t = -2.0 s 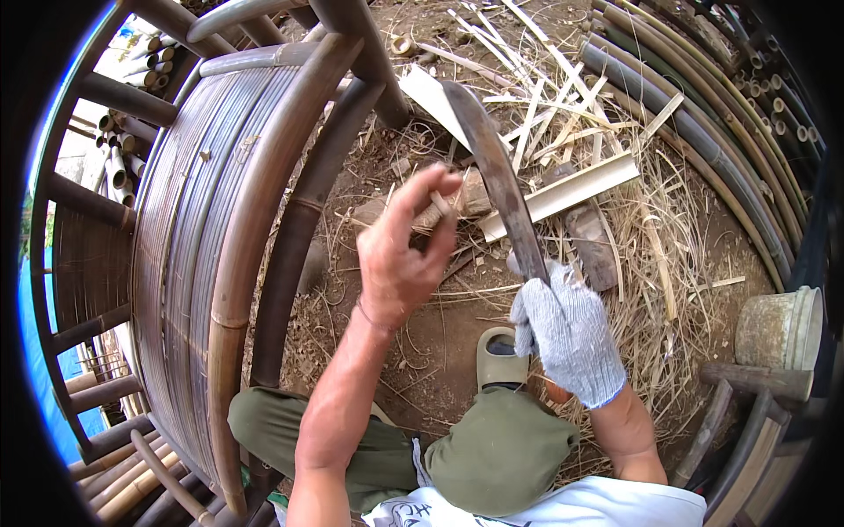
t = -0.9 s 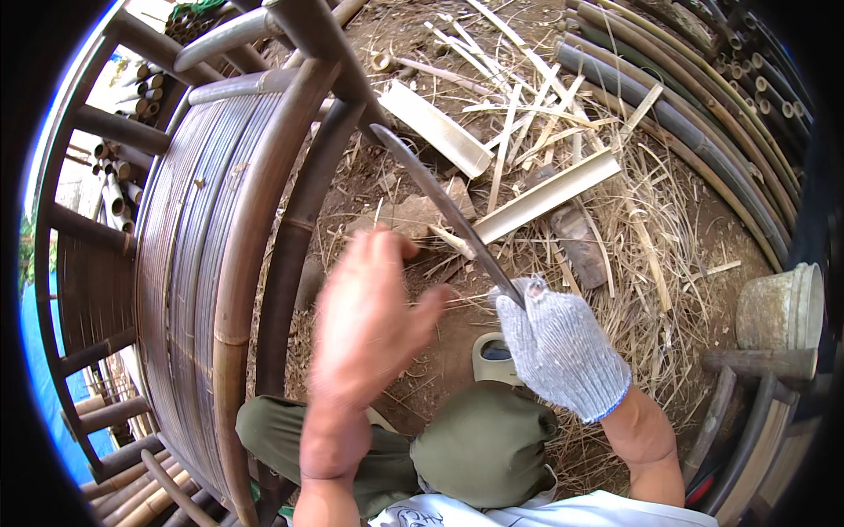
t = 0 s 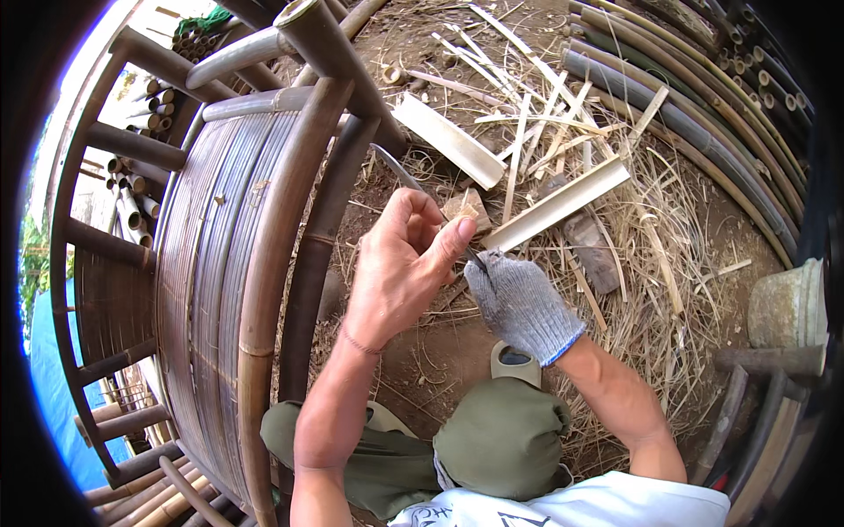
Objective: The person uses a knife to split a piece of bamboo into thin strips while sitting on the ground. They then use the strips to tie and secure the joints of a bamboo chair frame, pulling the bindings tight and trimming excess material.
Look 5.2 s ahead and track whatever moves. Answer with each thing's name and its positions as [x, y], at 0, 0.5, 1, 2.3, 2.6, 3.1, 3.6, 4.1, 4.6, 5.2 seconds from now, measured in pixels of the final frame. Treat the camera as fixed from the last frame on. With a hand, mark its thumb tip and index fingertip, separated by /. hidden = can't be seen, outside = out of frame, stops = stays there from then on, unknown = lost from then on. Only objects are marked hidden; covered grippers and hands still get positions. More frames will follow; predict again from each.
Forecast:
large knife with wooden handle: [406, 179] [449, 241] [522, 238] [419, 267] [404, 286] [478, 232] [497, 243] [511, 225] [477, 297] [531, 203]
flat bamboo strip: [464, 217] [472, 256] [416, 207] [453, 234] [452, 239] [454, 230] [457, 233] [454, 248] [457, 262] [443, 308]
left hand: [469, 215]/[442, 226] [462, 238]/[471, 246] [326, 249]/[369, 263] [395, 279]/[411, 306] [383, 281]/[405, 313] [388, 267]/[407, 299] [392, 265]/[410, 300] [408, 290]/[412, 319] [452, 341]/[451, 328] [423, 400]/[428, 383]
right hand: [476, 283]/[480, 279] [478, 289]/[486, 294] [529, 289]/[538, 262] [475, 290]/[483, 285] [470, 291]/[478, 283] [493, 256]/[498, 258] [508, 264]/[519, 275] [531, 254]/[532, 240] [484, 322]/[502, 297] [542, 232]/[551, 245]

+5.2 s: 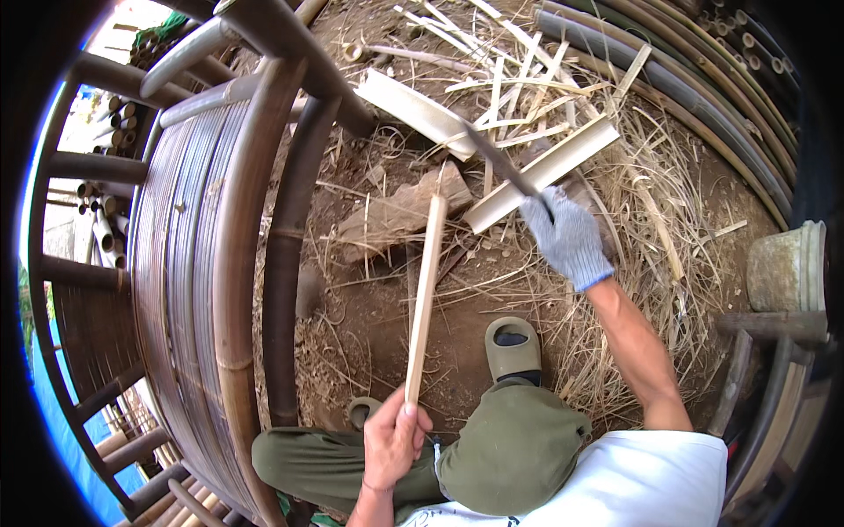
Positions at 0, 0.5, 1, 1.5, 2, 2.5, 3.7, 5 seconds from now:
large knife with wooden handle: [512, 173] [472, 224] [469, 227] [560, 211] [476, 196] [433, 250] [489, 112] [532, 173]
flat bamboo strip: [425, 296] [446, 286] [433, 267] [315, 363] [442, 327] [416, 320] [248, 338] [67, 324]
left hand: [413, 400]/[418, 380] [427, 386]/[434, 367] [425, 363]/[409, 332] [347, 324]/[335, 314] [436, 368]/[448, 346] [419, 370]/[419, 349] [227, 385]/[259, 359] [61, 307]/[66, 325]
right hand: [527, 204]/[538, 217] [482, 245]/[509, 234] [447, 285]/[437, 282] [517, 231]/[511, 237] [449, 225]/[452, 239] [443, 273]/[477, 253] [483, 146]/[491, 156] [536, 207]/[537, 216]

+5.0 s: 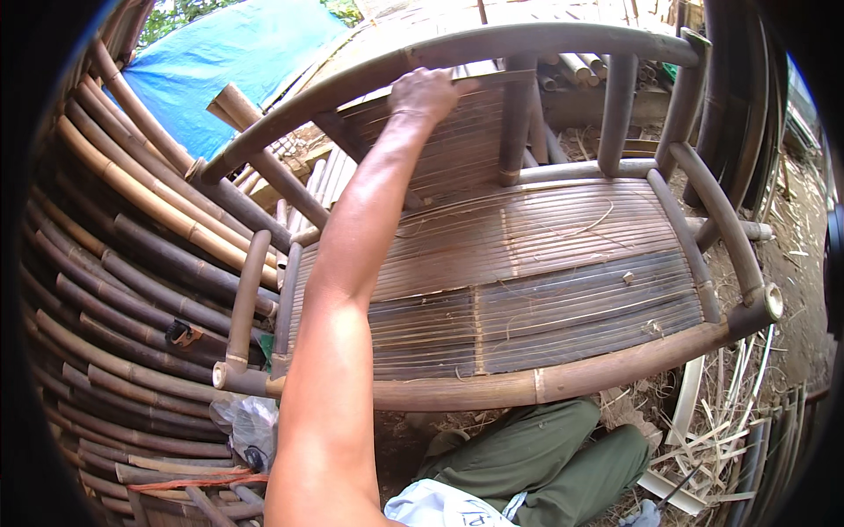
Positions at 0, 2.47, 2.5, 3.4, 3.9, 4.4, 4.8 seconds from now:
large knife with wooden handle: [673, 491] [650, 308] [650, 308] [650, 308] [650, 308] [642, 301] [598, 316]
flat bamboo strip: [442, 87] hidden hidden hidden [425, 98] stops
left hand: [479, 86]/[440, 85] [499, 82]/[481, 38] [497, 81]/[479, 39] [482, 81]/[472, 42] [414, 60]/[418, 85] [405, 54]/[419, 86] [374, 76]/[379, 101]
right hand: [653, 500]/[647, 503] [448, 92]/[437, 98] [443, 94]/[436, 99] [521, 168]/[515, 181] [466, 80]/[456, 103] [629, 261]/[636, 251] [605, 331]/[617, 331]

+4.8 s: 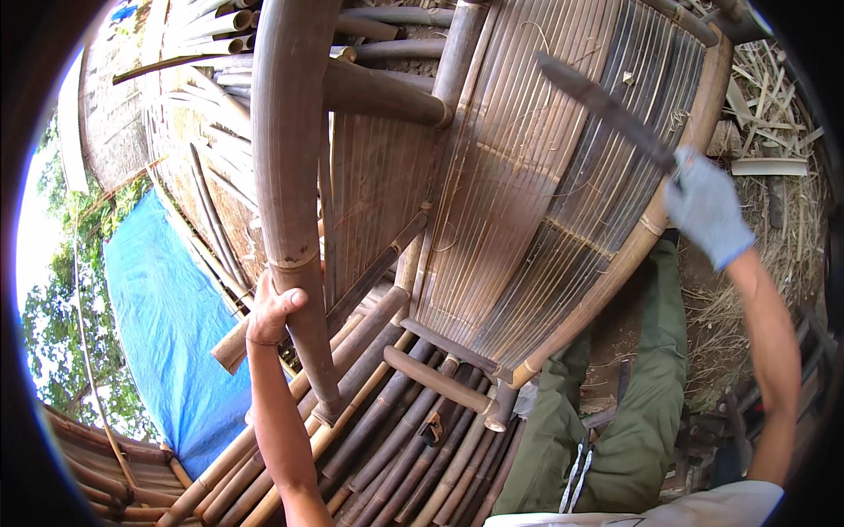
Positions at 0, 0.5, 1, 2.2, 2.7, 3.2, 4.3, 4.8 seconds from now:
large knife with wooden handle: [633, 129] [463, 211] [457, 212] [401, 320] [639, 116] [653, 61] [668, 81] [668, 81]
left hand: [303, 293]/[311, 259] [301, 291]/[313, 254] [300, 285]/[313, 252] [233, 266]/[265, 243] [407, 274]/[403, 251] [405, 208]/[403, 194] [385, 308]/[426, 329] [194, 255]/[234, 223]
right hand: [671, 177]/[676, 163] [501, 264]/[523, 236] [491, 275]/[515, 254] [430, 350]/[448, 342] [660, 166]/[669, 150] [679, 103]/[685, 71] [470, 377]/[486, 255] [443, 280]/[430, 265]

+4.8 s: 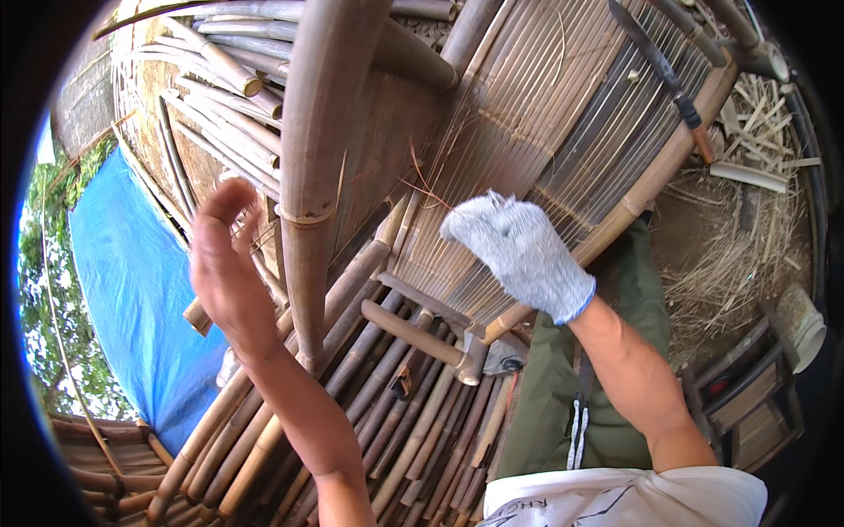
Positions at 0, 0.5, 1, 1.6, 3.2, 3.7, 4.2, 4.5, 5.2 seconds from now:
thin copper-colored wire: [425, 184] [378, 182] [369, 192] [350, 183] [433, 162] [340, 182] [388, 175] [397, 165] [370, 214]
left hand: [206, 216]/[244, 179] [249, 101]/[317, 116] [259, 174]/[291, 168] [259, 182]/[290, 175] [266, 177]/[306, 170] [267, 177]/[298, 171] [279, 180]/[286, 169] [282, 186]/[294, 182] [337, 200]/[252, 188]
right hand: [462, 242]/[449, 228] [407, 209]/[399, 205] [403, 204]/[412, 192] [338, 245]/[345, 239] [752, 218]/[768, 212] [364, 208]/[368, 164] [456, 163]/[442, 171] [434, 196]/[420, 186] [363, 164]/[381, 159]

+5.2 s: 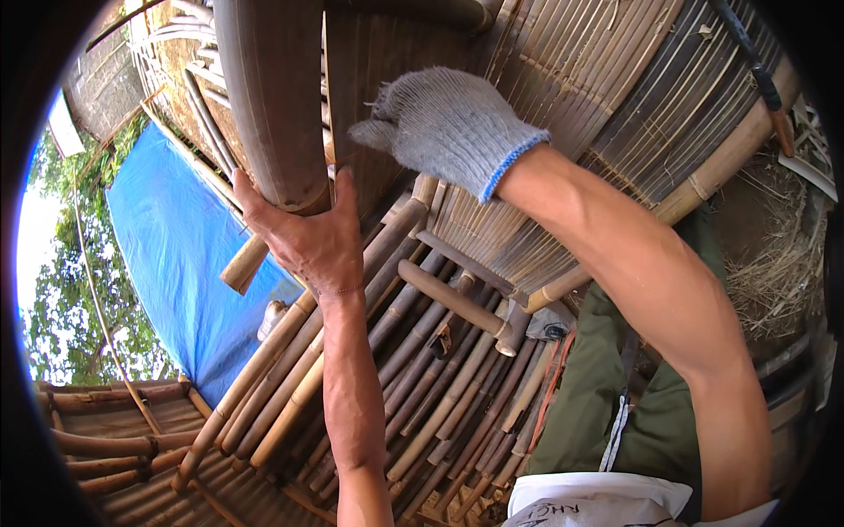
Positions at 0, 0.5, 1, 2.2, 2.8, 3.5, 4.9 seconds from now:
large knife with wooden handle: [754, 63] [754, 63] [754, 63] [637, 181] [492, 144] [435, 301] [805, 356]
thin copper-colored wire: [378, 189] [359, 231] [403, 166] [394, 125] hidden hidden hidden
left hand: [343, 170]/[237, 174] [341, 175]/[243, 185] [347, 180]/[253, 177] [339, 195]/[247, 187] [337, 204]/[258, 204] [331, 303]/[361, 274] [721, 256]/[714, 251]
right hand: [367, 128]/[395, 118] [377, 271]/[387, 266] [451, 172]/[443, 164] [663, 246]/[678, 204] [524, 218]/[544, 183] [464, 338]/[470, 303] [787, 354]/[786, 358]

